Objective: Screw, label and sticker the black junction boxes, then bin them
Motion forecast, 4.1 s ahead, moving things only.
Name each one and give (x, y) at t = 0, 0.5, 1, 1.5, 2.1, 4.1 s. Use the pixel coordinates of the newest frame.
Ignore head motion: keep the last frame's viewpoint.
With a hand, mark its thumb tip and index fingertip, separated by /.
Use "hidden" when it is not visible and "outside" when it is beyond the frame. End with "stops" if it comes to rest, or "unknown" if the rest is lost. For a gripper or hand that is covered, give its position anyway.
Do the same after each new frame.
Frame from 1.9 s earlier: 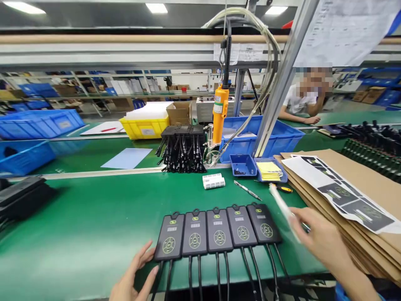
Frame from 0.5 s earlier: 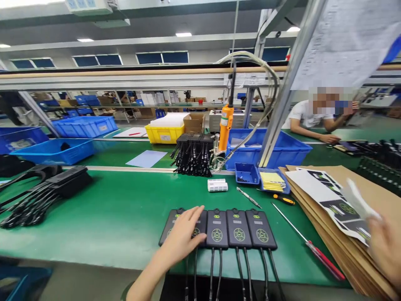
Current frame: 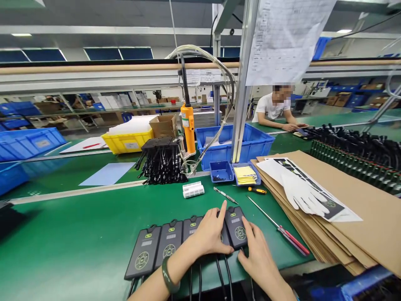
black junction box with green label: (143, 253) (143, 253) (143, 253) (166, 251) (193, 250) hidden
black junction box with green label: (169, 244) (169, 244) (164, 246) (158, 249) (202, 248) hidden
black junction box with green label: (192, 232) (186, 239) (181, 247) (196, 239) (208, 243) hidden
black junction box with green label: (216, 232) (200, 242) (204, 239) (204, 235) (214, 239) hidden
black junction box with green label: (237, 227) (214, 229) (212, 230) (211, 229) (220, 235) hidden
left hand: (231, 255)/(226, 201) (206, 265)/(201, 205) (185, 273)/(186, 209) (158, 264)/(168, 212) (193, 260)/(213, 231) unknown
right hand: (246, 249)/(242, 219) (216, 243)/(212, 221) (202, 252)/(210, 220) (195, 257)/(209, 220) (217, 260)/(215, 221) unknown

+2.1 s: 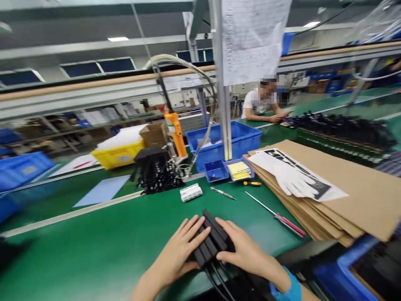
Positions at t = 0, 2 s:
black junction box with green label: (220, 232) outside
right hand: (219, 256)/(214, 219) outside

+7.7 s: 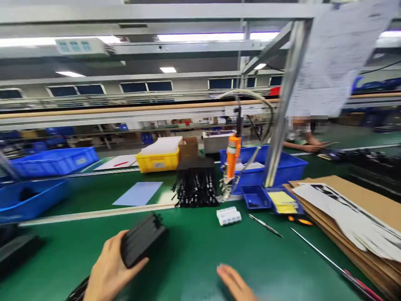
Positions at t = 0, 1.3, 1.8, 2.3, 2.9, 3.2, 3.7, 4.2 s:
stack of black junction boxes: (144, 241) (255, 257) (258, 256) (256, 254) (256, 252) (255, 252) (255, 252) (258, 251)
orange electric screwdriver: (233, 156) (233, 156) (233, 156) (237, 158) (266, 143) (276, 154) (273, 163) (292, 127)
left hand: (144, 253)/(131, 231) (248, 242)/(233, 247) (262, 274)/(250, 245) (262, 279)/(249, 242) (256, 270)/(247, 240) (256, 270)/(247, 241) (253, 266)/(247, 242) (262, 268)/(257, 243)

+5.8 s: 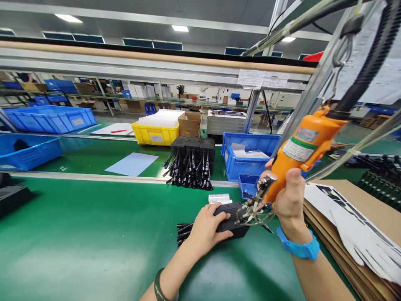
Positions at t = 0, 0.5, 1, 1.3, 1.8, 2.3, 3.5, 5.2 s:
plain black junction box: (230, 217) (232, 218) (231, 219) (231, 219) (231, 218) (231, 218) (229, 220) (184, 201)
orange electric screwdriver: (298, 155) (303, 108) (273, 150) (286, 154) (263, 128) (250, 142) (231, 143) hidden
left hand: (230, 236)/(229, 217) (230, 237)/(228, 218) (231, 238)/(229, 216) (231, 239)/(228, 219) (230, 240)/(228, 217) (229, 241)/(229, 217) (228, 239)/(229, 216) (180, 210)/(179, 192)
right hand: (295, 168)/(267, 165) (302, 125)/(265, 126) (267, 163)/(248, 160) (282, 166)/(257, 156) (263, 131)/(243, 131) (248, 148)/(235, 152) (226, 148)/(217, 153) unknown

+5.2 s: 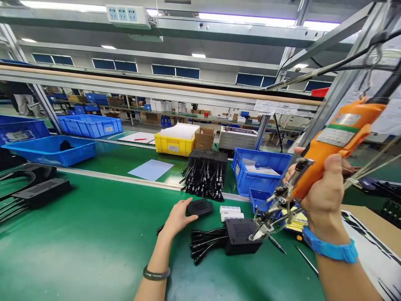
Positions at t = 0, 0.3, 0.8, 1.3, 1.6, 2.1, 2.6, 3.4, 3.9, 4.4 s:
orange electric screwdriver: hidden (303, 171) (301, 176) (324, 163) (300, 153) (286, 166) (311, 140) (269, 166) (311, 151) (283, 176)
left hand: (195, 216)/(196, 199) (228, 239)/(228, 213) (238, 252)/(239, 231) (238, 254)/(238, 232) (236, 253)/(239, 231) (236, 254)/(239, 231) (239, 251)/(239, 230) (240, 253)/(240, 230) (239, 251)/(239, 232) (240, 250)/(239, 235)

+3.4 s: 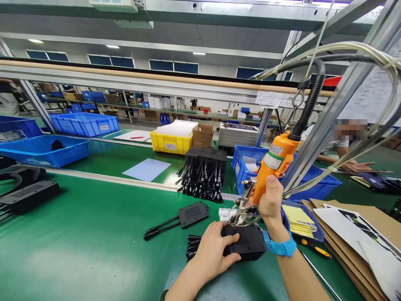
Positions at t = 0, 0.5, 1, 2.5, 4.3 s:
plain black junction box: (243, 238) (243, 237) (243, 237) (242, 238) (195, 211)
orange electric screwdriver: (273, 167) (327, 150) (290, 179) (256, 167) (328, 167)
left hand: (240, 261)/(239, 236) (238, 260)/(239, 238) (240, 259)/(239, 241) (240, 260)/(239, 234) (192, 222)/(192, 201)
right hand: (270, 174)/(255, 175) (329, 165)/(290, 157) (287, 189)/(266, 182) (255, 174)/(240, 173) (331, 177)/(293, 170)

